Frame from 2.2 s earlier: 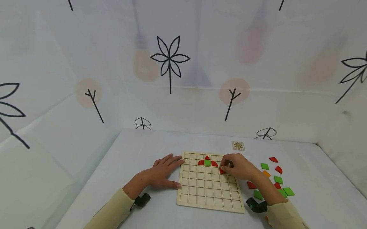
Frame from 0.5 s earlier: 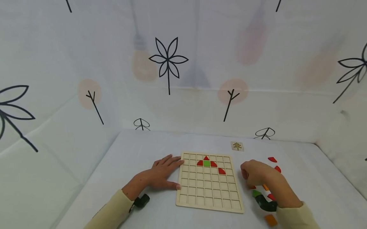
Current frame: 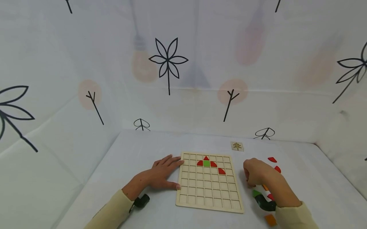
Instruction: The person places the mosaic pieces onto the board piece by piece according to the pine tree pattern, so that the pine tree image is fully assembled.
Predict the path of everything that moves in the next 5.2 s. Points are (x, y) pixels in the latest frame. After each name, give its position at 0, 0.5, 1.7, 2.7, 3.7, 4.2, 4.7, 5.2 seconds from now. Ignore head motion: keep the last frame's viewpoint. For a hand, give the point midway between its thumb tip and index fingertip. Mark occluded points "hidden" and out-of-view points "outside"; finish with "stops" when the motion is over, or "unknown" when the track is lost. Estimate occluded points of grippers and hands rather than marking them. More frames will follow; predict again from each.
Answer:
red quarter-circle mosaic piece: (251, 184) (242, 174) (217, 166) (202, 169) (193, 168) stops
right hand: (252, 183) (246, 180) (224, 170) (205, 168) (198, 167) (197, 168) (200, 168) (210, 165)

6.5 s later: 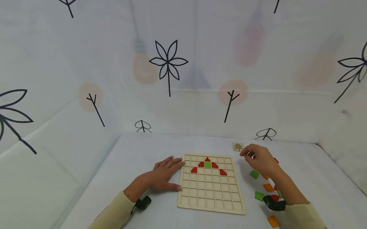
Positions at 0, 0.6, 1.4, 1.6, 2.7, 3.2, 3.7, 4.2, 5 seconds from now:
green square mosaic piece: (265, 167) (265, 167) (265, 167) (265, 167) (265, 166) (265, 167) (265, 167) (264, 166) (245, 165)
right hand: (249, 157) (259, 155) (269, 168) (269, 168) (271, 168) (272, 169) (270, 170) (268, 170) (249, 169)

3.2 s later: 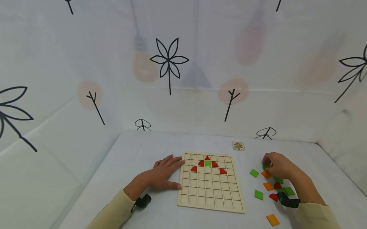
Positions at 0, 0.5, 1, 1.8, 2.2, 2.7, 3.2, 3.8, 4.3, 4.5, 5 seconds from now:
green square mosaic piece: (265, 166) (265, 166) (265, 165) (245, 165) (236, 167) (227, 169) (218, 168) (215, 169) stops
right hand: (272, 168) (270, 169) (268, 169) (249, 168) (239, 170) (231, 171) (223, 171) (220, 172) (221, 172) (221, 172) (232, 171)

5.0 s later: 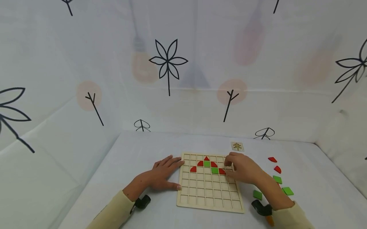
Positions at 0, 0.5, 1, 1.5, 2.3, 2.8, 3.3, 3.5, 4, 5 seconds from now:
green square mosaic piece: (253, 172) (253, 172) (253, 172) (252, 172) (247, 171) (238, 169) (231, 167) (226, 168) (215, 168) (205, 168)
right hand: (231, 171) (246, 169) (254, 173) (255, 175) (250, 175) (241, 172) (235, 170) (230, 171) (219, 170) (207, 172)

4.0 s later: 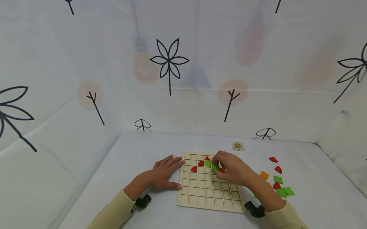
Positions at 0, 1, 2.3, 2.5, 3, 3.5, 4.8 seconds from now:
green square mosaic piece: (216, 167) (205, 168) (201, 168) stops
right hand: (220, 170) (208, 172) (205, 171) (207, 170) (217, 169) (231, 170) (269, 172)

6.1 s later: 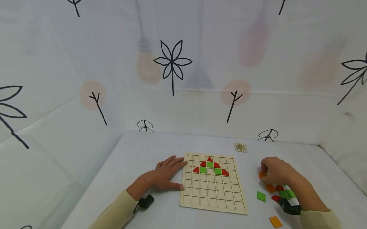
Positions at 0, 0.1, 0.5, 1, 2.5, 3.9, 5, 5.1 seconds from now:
orange square mosaic piece: (263, 175) (263, 174) (259, 171) (251, 167) (225, 170) (214, 171) stops
right hand: (267, 178) (267, 178) (263, 174) (255, 171) (230, 174) (219, 173) stops

